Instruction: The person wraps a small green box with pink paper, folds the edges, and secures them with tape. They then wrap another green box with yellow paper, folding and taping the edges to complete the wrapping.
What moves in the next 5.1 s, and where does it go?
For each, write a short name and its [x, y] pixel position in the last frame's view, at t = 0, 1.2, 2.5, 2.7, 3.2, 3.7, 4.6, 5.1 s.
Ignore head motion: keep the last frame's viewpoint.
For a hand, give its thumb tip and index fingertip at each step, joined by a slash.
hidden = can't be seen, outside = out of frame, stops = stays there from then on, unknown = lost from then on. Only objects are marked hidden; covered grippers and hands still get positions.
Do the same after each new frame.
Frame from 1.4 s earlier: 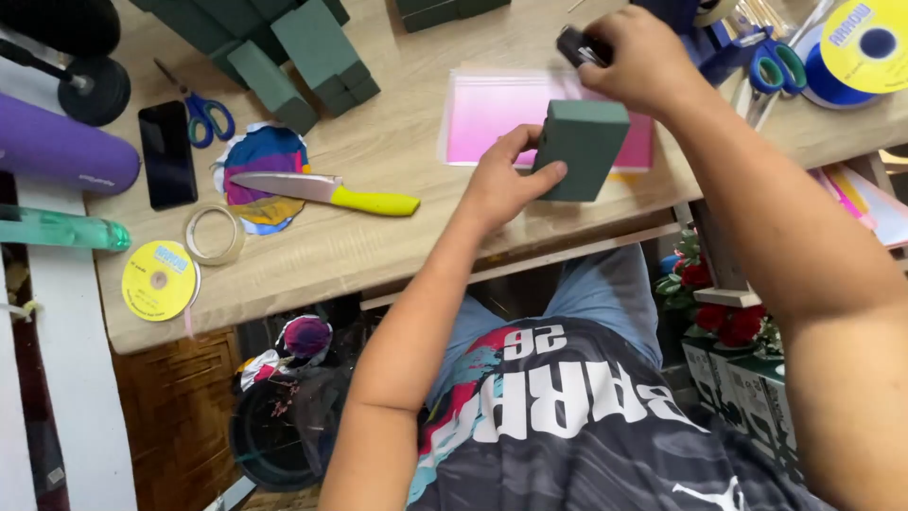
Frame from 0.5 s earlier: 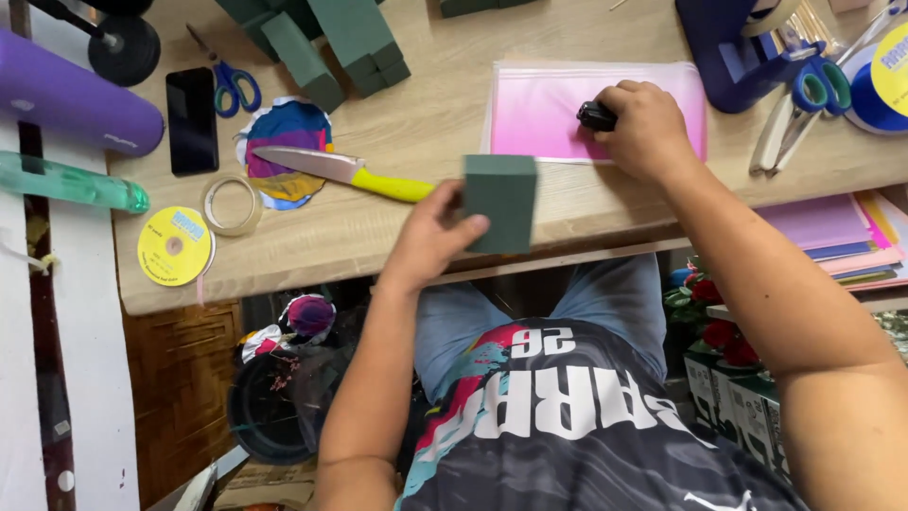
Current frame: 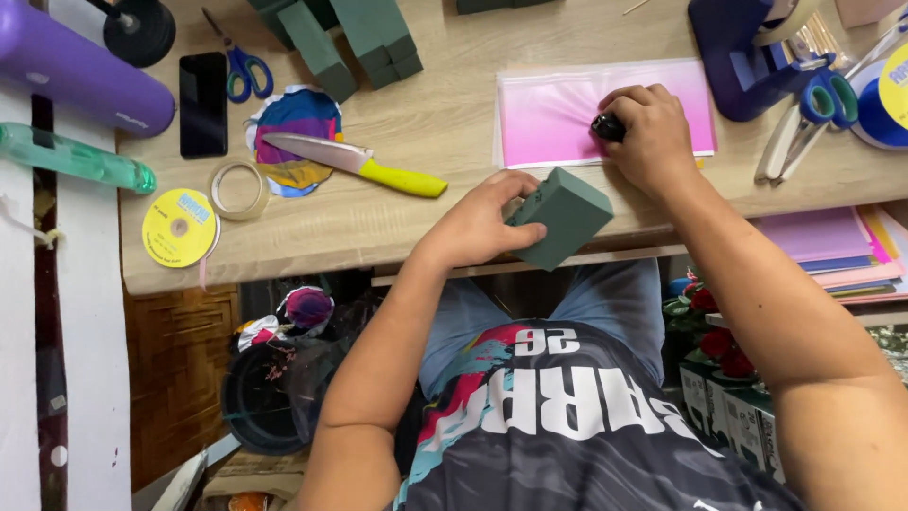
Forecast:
green foam block: [560, 217] [502, 149] [519, 230] [522, 227] [524, 232] [525, 237] [524, 246] [524, 246]
pink gradient wrapping paper: [596, 114] [620, 115] [619, 240] [614, 255] [620, 256] [625, 253] [633, 268] [635, 268]
small black stapler: [610, 126] [651, 62] [635, 89] stops
left hand: [541, 231]/[540, 199] [481, 169]/[486, 137] [491, 258]/[495, 198] [493, 255]/[488, 175] [494, 256]/[497, 193] [493, 260]/[500, 197] [487, 268]/[501, 194] [487, 264]/[499, 203]
right hand: [607, 138]/[604, 117] [630, 81]/[636, 72] [551, 158]/[549, 149] [539, 185]/[529, 179] [552, 204]/[530, 204] [554, 207]/[533, 205] [549, 212]/[526, 211] [549, 211]/[525, 214]

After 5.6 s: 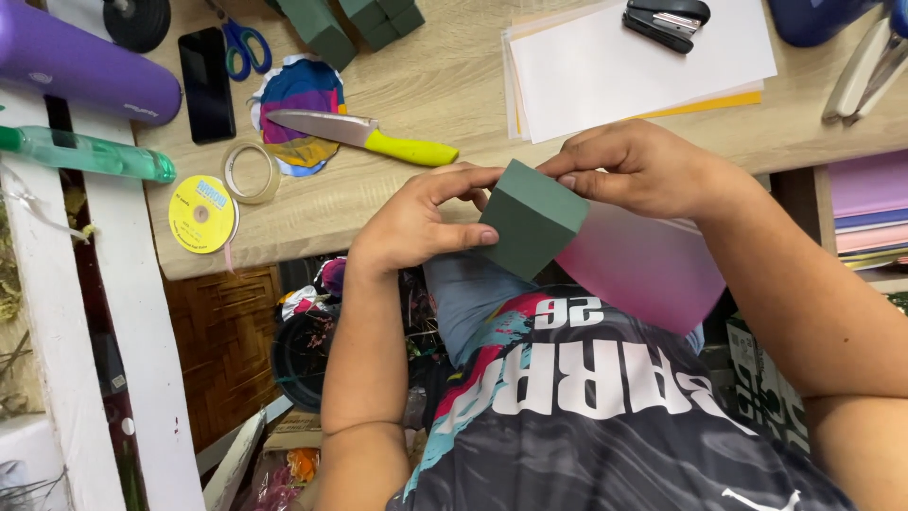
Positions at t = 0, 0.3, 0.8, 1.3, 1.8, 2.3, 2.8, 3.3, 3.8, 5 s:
green foam block: [532, 219] [524, 203] [468, 153] [477, 157] [489, 136] [486, 118] [488, 108] [468, 100] [454, 150] [491, 164]
pink gradient wrapping paper: [638, 258] [625, 251] [581, 179] [601, 183] [616, 163] [611, 160] [545, 183] [547, 138] [600, 170] [668, 163]
left hand: [494, 241]/[503, 174] [490, 228]/[495, 163] [443, 175]/[438, 118] [451, 176]/[452, 127] [468, 151]/[462, 116] [466, 130]/[461, 103] [473, 116]/[457, 92] [452, 109]/[439, 91] [435, 178]/[417, 120] [461, 189]/[460, 127]
right hand: [562, 182]/[533, 182] [569, 173]/[539, 162] [620, 171]/[635, 182] [650, 161]/[659, 169] [672, 134]/[680, 127] [746, 119]/[694, 102] [576, 283]/[583, 167] [556, 197]/[594, 125] [691, 149]/[701, 152] [783, 170]/[747, 124]

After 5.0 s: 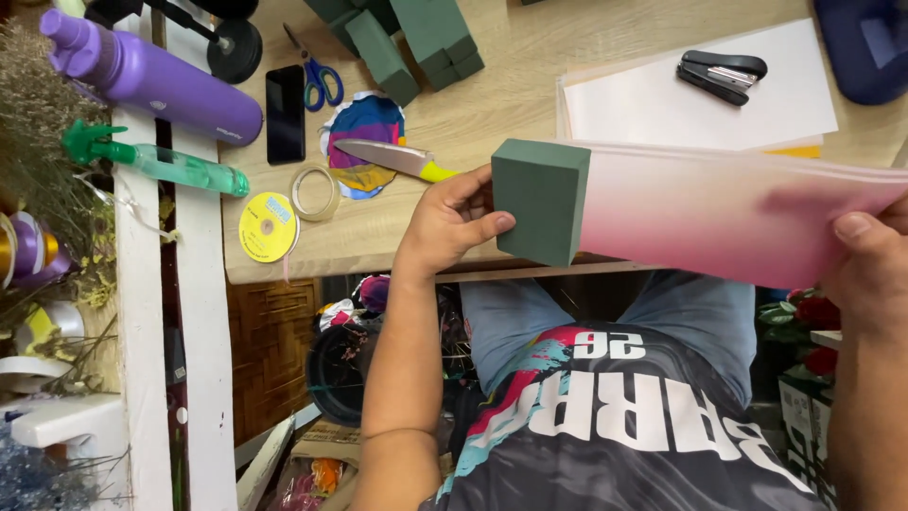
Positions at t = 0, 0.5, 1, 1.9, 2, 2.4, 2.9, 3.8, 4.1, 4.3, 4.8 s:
green foam block: [541, 200] [548, 182] [588, 174] [614, 152] [609, 155] [603, 157] [596, 202] [677, 274] [686, 272] [687, 262] [667, 239]
pink gradient wrapping paper: [717, 210] [713, 222] [671, 277] [660, 258] [661, 259] [656, 254] [683, 251] [696, 241] [704, 246] [701, 242] [685, 238]
left hand: [510, 221]/[514, 165] [527, 204]/[518, 160] [567, 204]/[546, 150] [616, 228]/[561, 167] [603, 225]/[559, 173] [588, 209]/[563, 185] [574, 222]/[549, 187] [637, 285]/[662, 243] [648, 286]/[672, 237] [650, 271]/[671, 222] [635, 251]/[650, 204]
right hand: [839, 225]/[802, 176] [839, 248]/[780, 191] [726, 318]/[710, 265] [697, 305]/[684, 292] [694, 299]/[681, 288] [681, 293]/[671, 284] [734, 270]/[690, 227] [724, 167]/[721, 167] [707, 168]/[709, 173] [713, 171]/[715, 177] [711, 264]/[704, 200]

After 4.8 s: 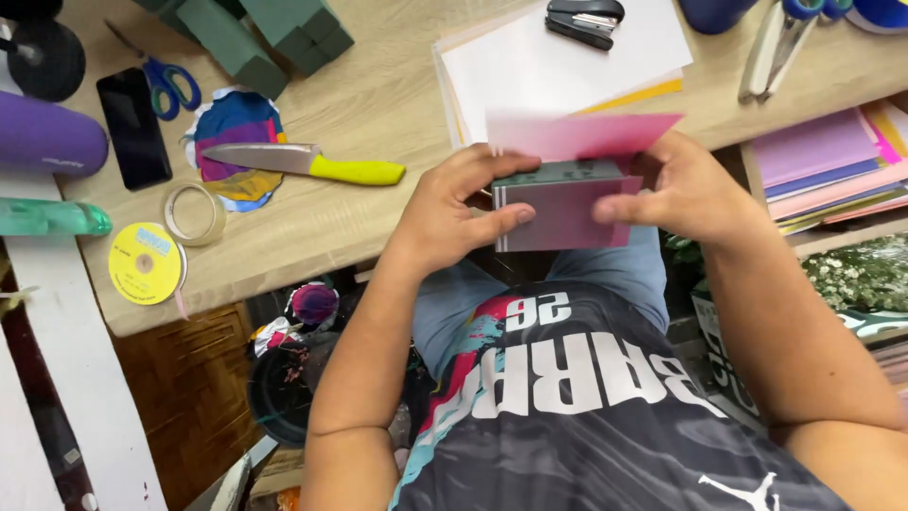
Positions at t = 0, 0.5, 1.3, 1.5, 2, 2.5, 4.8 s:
green foam block: [559, 196] [551, 212] [551, 219] [552, 225] [554, 229] [558, 247] [463, 154]
pink gradient wrapping paper: [575, 192] [562, 208] [564, 211] [565, 215] [562, 222] [563, 239] [471, 151]
left hand: [530, 213]/[535, 163] [522, 208]/[524, 170] [519, 210]/[529, 177] [521, 204]/[532, 179] [520, 203]/[527, 182] [516, 212]/[521, 199] [454, 180]/[432, 147]
right hand: [603, 212]/[587, 150] [587, 196]/[584, 166] [588, 197]/[580, 176] [588, 192]/[575, 177] [571, 195]/[575, 182] [566, 207]/[562, 188] outside

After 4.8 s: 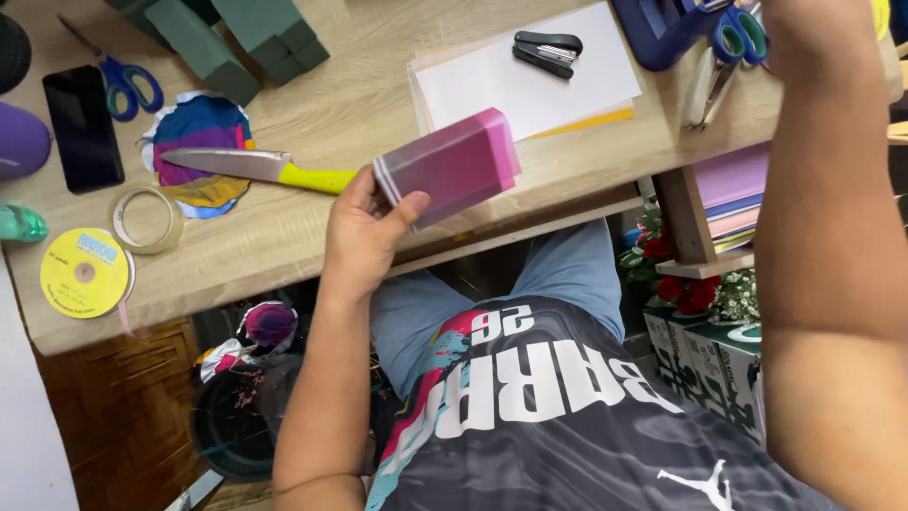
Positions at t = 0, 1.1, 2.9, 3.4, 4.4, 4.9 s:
green foam block: [441, 172] [466, 174] [426, 167] [439, 149] [473, 156] [472, 164]
pink gradient wrapping paper: [448, 169] [471, 170] [433, 165] [445, 146] [479, 142] [480, 147]
left hand: [432, 196]/[411, 164] [456, 188]/[440, 163] [413, 188]/[399, 161] [419, 170]/[411, 143] [451, 188]/[454, 159] [448, 194]/[454, 174]
right hand: outside [493, 194]/[506, 179] unknown

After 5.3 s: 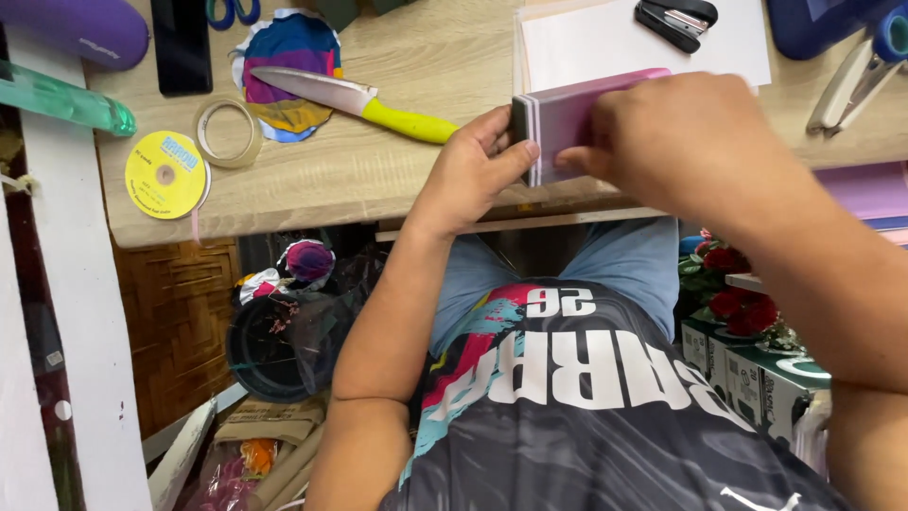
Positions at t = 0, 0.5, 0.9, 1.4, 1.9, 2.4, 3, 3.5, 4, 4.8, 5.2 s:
green foam block: [582, 125] [572, 129] [544, 108] [576, 113] [525, 145] [524, 124] [526, 123] [525, 121] stops
pink gradient wrapping paper: [585, 121] [579, 125] [555, 106] [575, 116] [526, 146] [524, 130] stops
left hand: [539, 146]/[549, 118] [547, 156]/[537, 114] [525, 145]/[511, 100] [492, 148]/[465, 95] [500, 185]/[468, 99] [512, 159]/[486, 134] [506, 158]/[507, 129] [503, 150]/[503, 124] [505, 143]/[498, 141] [495, 136]/[494, 122] [498, 125]/[481, 94]
right hand: [565, 160]/[616, 147] [589, 155]/[637, 152] [614, 124]/[666, 114] [577, 151]/[611, 96] [544, 165]/[550, 110] [548, 151]/[566, 111] [552, 147]/[550, 122] [549, 138]/[555, 114] [555, 131]/[559, 126] [554, 120]/[570, 95] [551, 120]/[551, 93]

